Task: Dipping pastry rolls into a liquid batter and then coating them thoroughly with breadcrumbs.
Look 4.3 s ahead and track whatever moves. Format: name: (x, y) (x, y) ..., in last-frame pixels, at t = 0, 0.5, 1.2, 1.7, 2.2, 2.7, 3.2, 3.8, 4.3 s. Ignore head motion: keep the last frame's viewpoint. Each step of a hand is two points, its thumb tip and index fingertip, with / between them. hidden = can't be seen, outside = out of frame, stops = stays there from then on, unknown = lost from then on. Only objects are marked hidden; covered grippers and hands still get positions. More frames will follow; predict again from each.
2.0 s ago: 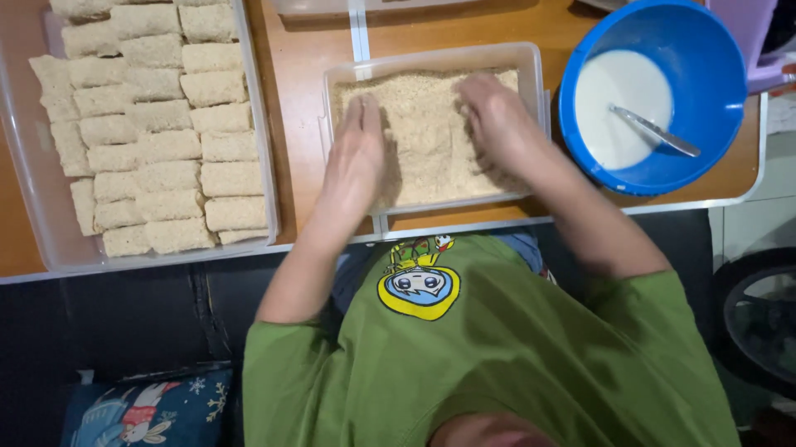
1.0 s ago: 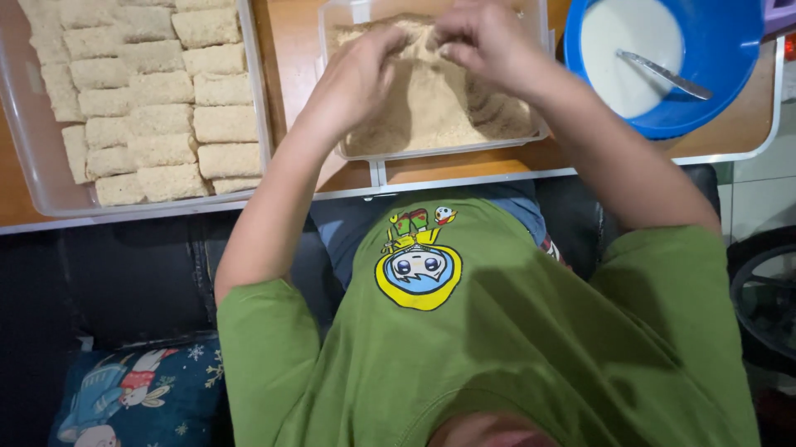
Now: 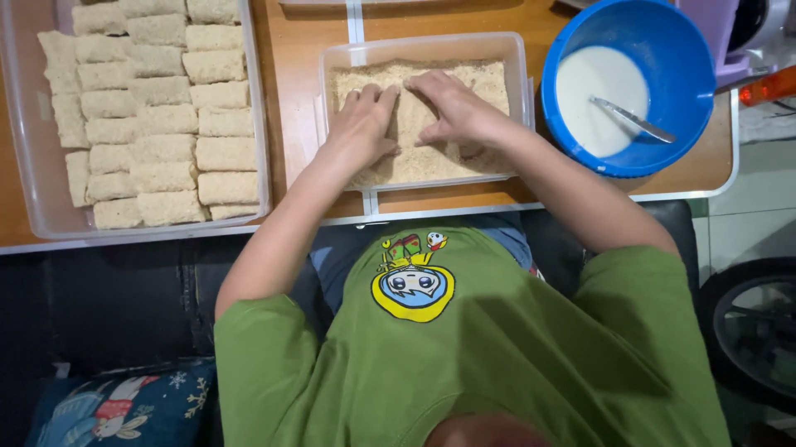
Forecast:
breadcrumb-coated pastry roll: (412, 114) (415, 94) (428, 120) stops
left hand: (394, 153)/(393, 91) (389, 100)/(396, 76) (382, 172)/(378, 131) (394, 130)/(399, 100) (404, 151)/(409, 113) (393, 182)/(373, 125) (393, 167)/(388, 145) (405, 110)/(411, 82) (398, 153)/(405, 116)
right hand: (418, 141)/(409, 81) (433, 104)/(424, 73) (460, 180)/(460, 144) (443, 124)/(433, 106) (429, 160)/(427, 107) (465, 167)/(481, 146) (416, 183)/(419, 152) (467, 89)/(438, 73) (432, 164)/(420, 108)

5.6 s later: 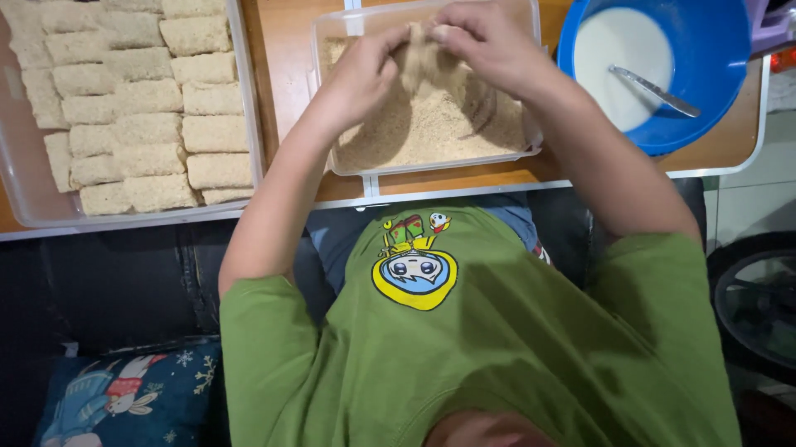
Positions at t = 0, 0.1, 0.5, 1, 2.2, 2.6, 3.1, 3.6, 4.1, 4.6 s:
left hand: (386, 58)/(406, 37) (389, 69)/(408, 41) (409, 117)/(408, 67) (392, 106)/(389, 40) (400, 115)/(409, 65) (396, 115)/(399, 53) (395, 110)/(386, 38) (386, 104)/(382, 27) (408, 158)/(383, 78) (407, 154)/(394, 128)
right hand: (435, 33)/(433, 35) (446, 41)/(439, 37) (432, 83)/(436, 69) (408, 98)/(404, 85) (442, 85)/(450, 79) (429, 88)/(438, 83) (403, 94)/(403, 85) (399, 88)/(400, 82) (494, 91)/(500, 71) (434, 164)/(445, 137)

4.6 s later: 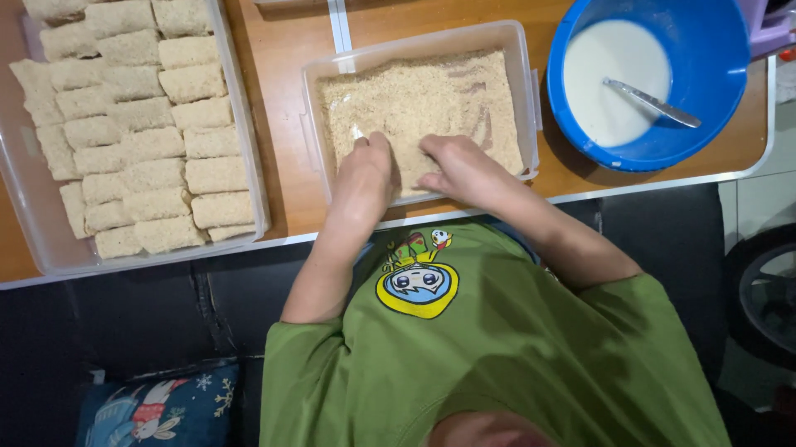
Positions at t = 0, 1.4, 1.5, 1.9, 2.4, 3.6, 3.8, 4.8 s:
breadcrumb-coated pastry roll: (412, 112) (415, 118) (412, 106) (416, 110) (416, 110) (414, 108) (411, 121) (404, 92)
left hand: (393, 176)/(379, 152) (395, 146)/(384, 115) (393, 139)/(378, 106) (394, 175)/(382, 131) (382, 134)/(387, 94) (395, 156)/(379, 99) (399, 153)/(380, 87) (396, 95)/(382, 72)
right hand: (419, 184)/(428, 157) (434, 147)/(418, 112) (437, 132)/(429, 95) (442, 182)/(445, 147) (427, 124)/(415, 95) (427, 121)/(428, 83) (428, 136)/(426, 105) (438, 85)/(429, 82)

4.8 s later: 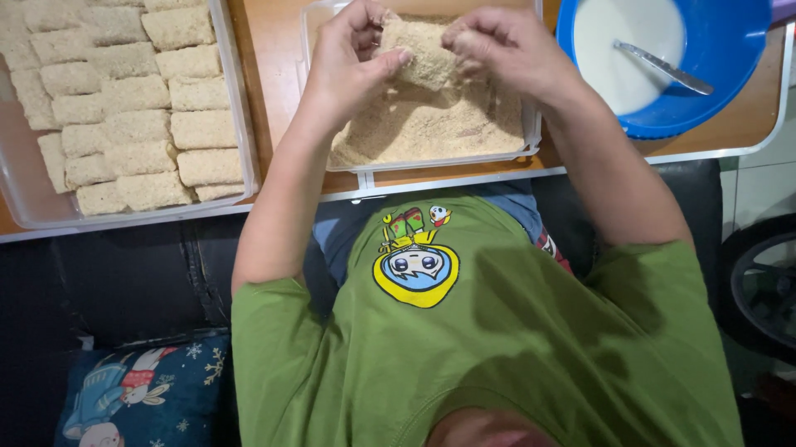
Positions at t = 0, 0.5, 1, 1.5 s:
breadcrumb-coated pastry roll: (420, 52) (425, 46) (407, 49) (398, 53)
left hand: (413, 54)/(399, 27) (424, 81)/(415, 25) (411, 62)/(402, 28) (400, 68)/(390, 34)
right hand: (457, 47)/(448, 42) (442, 66)/(436, 37) (486, 61)/(474, 47) (466, 74)/(462, 66)

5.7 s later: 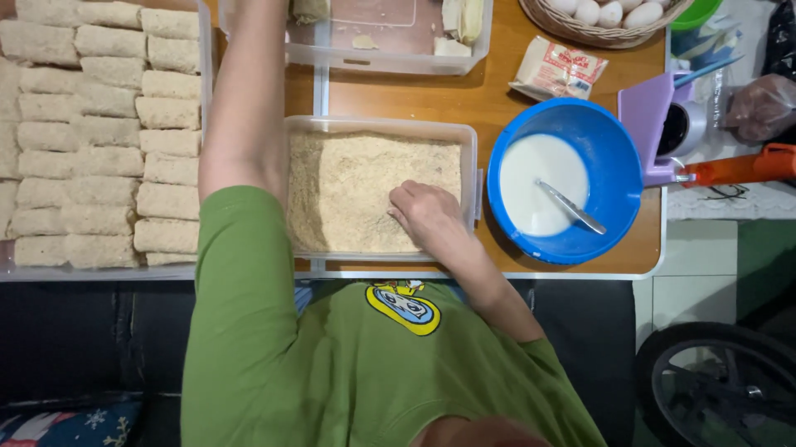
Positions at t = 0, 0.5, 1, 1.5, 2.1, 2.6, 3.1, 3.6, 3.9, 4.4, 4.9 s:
plain pale pastry roll: hidden hidden (369, 66) (405, 122) (379, 155) (368, 171) (359, 175) (364, 184) (367, 185) (431, 172) (500, 179)
metal fork: (571, 206) (571, 206) (571, 206) (571, 206) (571, 206) (571, 206) (571, 206) (546, 213) (546, 219) (543, 224) (546, 229)
right hand: (389, 213)/(400, 206) (393, 211)/(394, 207) (413, 186)/(415, 180) (414, 149)/(420, 129) (401, 169)/(401, 148) (430, 191)/(428, 182) (415, 233)/(407, 220) (547, 219)/(551, 209) (567, 226)/(556, 217) (565, 225)/(555, 218) (571, 236)/(557, 226)

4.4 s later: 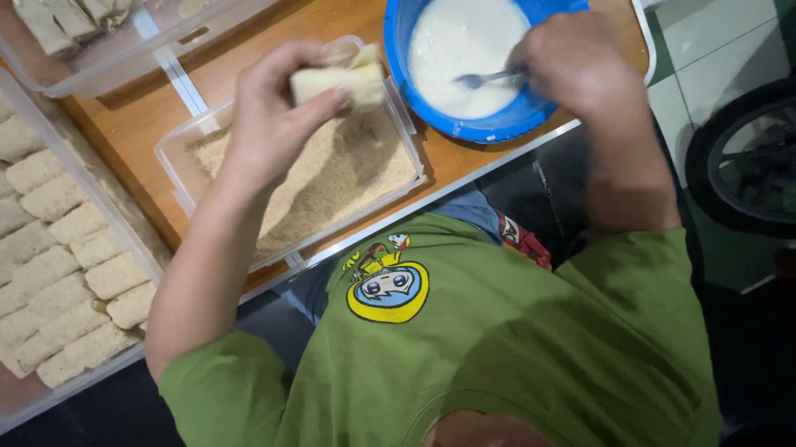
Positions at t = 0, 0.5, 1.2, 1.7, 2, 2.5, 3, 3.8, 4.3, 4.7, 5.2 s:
plain pale pastry roll: (340, 83) (430, 42) (450, 80) (453, 65) (455, 55) (459, 34) (460, 27) (460, 17) (443, 33) stops
metal fork: (500, 77) (507, 81) (522, 34) (525, 27) (528, 29) (512, 43) outside (502, 2) (505, 9) (494, 36) (485, 59)
left hand: (343, 93)/(334, 61) (439, 46)/(431, 15) (457, 56)/(466, 46) unknown
right hand: (533, 60)/(518, 57) (545, 70)/(524, 65) (562, 43)/(558, 38) (570, 42)/(557, 40) (572, 45)/(564, 49) (535, 52)/(533, 51) (533, 23)/(522, 3) (521, 15)/outside (515, 17)/outside (511, 23)/outside (320, 153)/(294, 128)

